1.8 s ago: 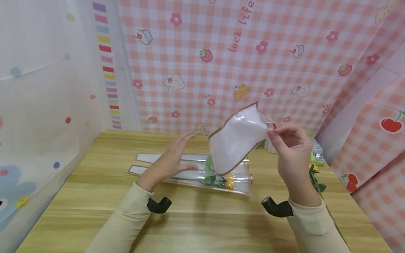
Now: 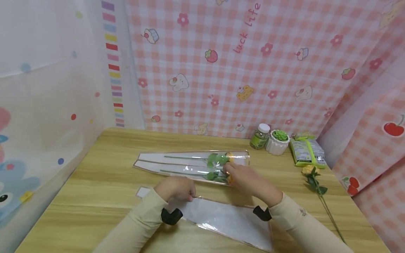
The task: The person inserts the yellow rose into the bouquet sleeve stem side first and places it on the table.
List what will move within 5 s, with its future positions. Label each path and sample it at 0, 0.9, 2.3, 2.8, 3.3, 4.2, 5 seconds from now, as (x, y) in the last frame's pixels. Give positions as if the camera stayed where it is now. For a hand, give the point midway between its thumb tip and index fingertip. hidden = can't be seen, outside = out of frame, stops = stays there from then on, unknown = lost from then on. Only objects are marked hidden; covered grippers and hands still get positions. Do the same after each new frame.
clear bouquet sleeve with white backing: (215, 216) (213, 214) (215, 215) (214, 216) (213, 205) (211, 201) (210, 199)
wrapped yellow rose in clear sleeve: (198, 173) (200, 155) (199, 152) (198, 156) stops
wrapped yellow rose in clear sleeve: (201, 158) (204, 145) stops
left hand: (189, 196) (188, 195) (188, 194) (188, 194) (188, 190) stops
right hand: (223, 177) (219, 154) (218, 152) (219, 152) (224, 151) (241, 174) (241, 183)

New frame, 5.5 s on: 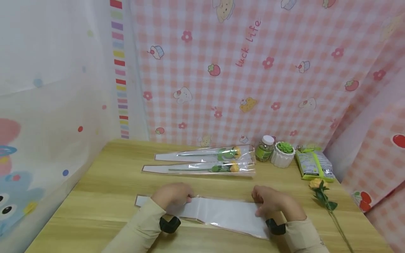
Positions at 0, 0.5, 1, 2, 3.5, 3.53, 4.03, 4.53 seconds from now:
clear bouquet sleeve with white backing: (211, 212) (209, 209) (203, 207) (197, 196) (186, 197) (185, 197) (178, 201) (178, 199)
left hand: (189, 198) (188, 197) (204, 190) (217, 185) (228, 196) (228, 197) (223, 197) (223, 193)
right hand: (250, 202) (256, 197) (246, 187) (245, 168) (226, 188) (226, 189) (223, 191) (227, 188)

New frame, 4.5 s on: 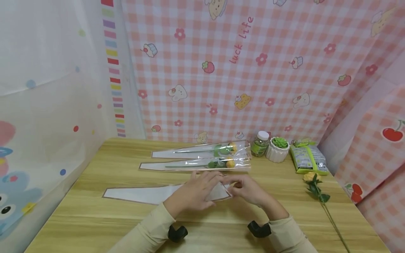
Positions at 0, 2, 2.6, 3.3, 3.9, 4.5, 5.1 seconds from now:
yellow rose: (321, 200) (322, 180) (318, 161) (307, 146) (298, 143) (282, 150) (260, 158)
left hand: (219, 188) (222, 189) (225, 188) (225, 187) (227, 186) (230, 185) (230, 179)
right hand: (223, 184) (318, 187) (310, 165) (294, 151) (282, 148) (267, 148) (252, 155)

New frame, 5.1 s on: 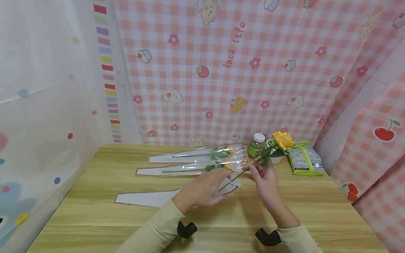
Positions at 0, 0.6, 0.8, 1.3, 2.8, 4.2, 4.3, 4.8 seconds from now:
yellow rose: (256, 162) (245, 166) (242, 168) (237, 171) (232, 175) (225, 179) (224, 180) (220, 180)
left hand: (227, 183) (227, 180) (227, 178) (225, 175) (220, 172) (223, 178) (223, 177) (225, 173)
right hand: (248, 158) (241, 164) (240, 165) (236, 167) (264, 162) (250, 166) (249, 167) (242, 170)

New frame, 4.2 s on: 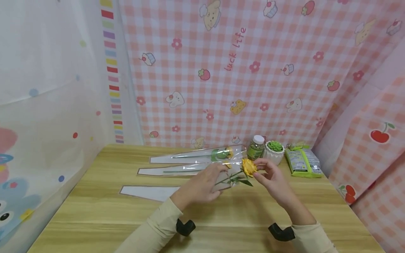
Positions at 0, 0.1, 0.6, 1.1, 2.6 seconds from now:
right hand: (249, 166) (248, 167) (242, 170) (237, 171) unknown

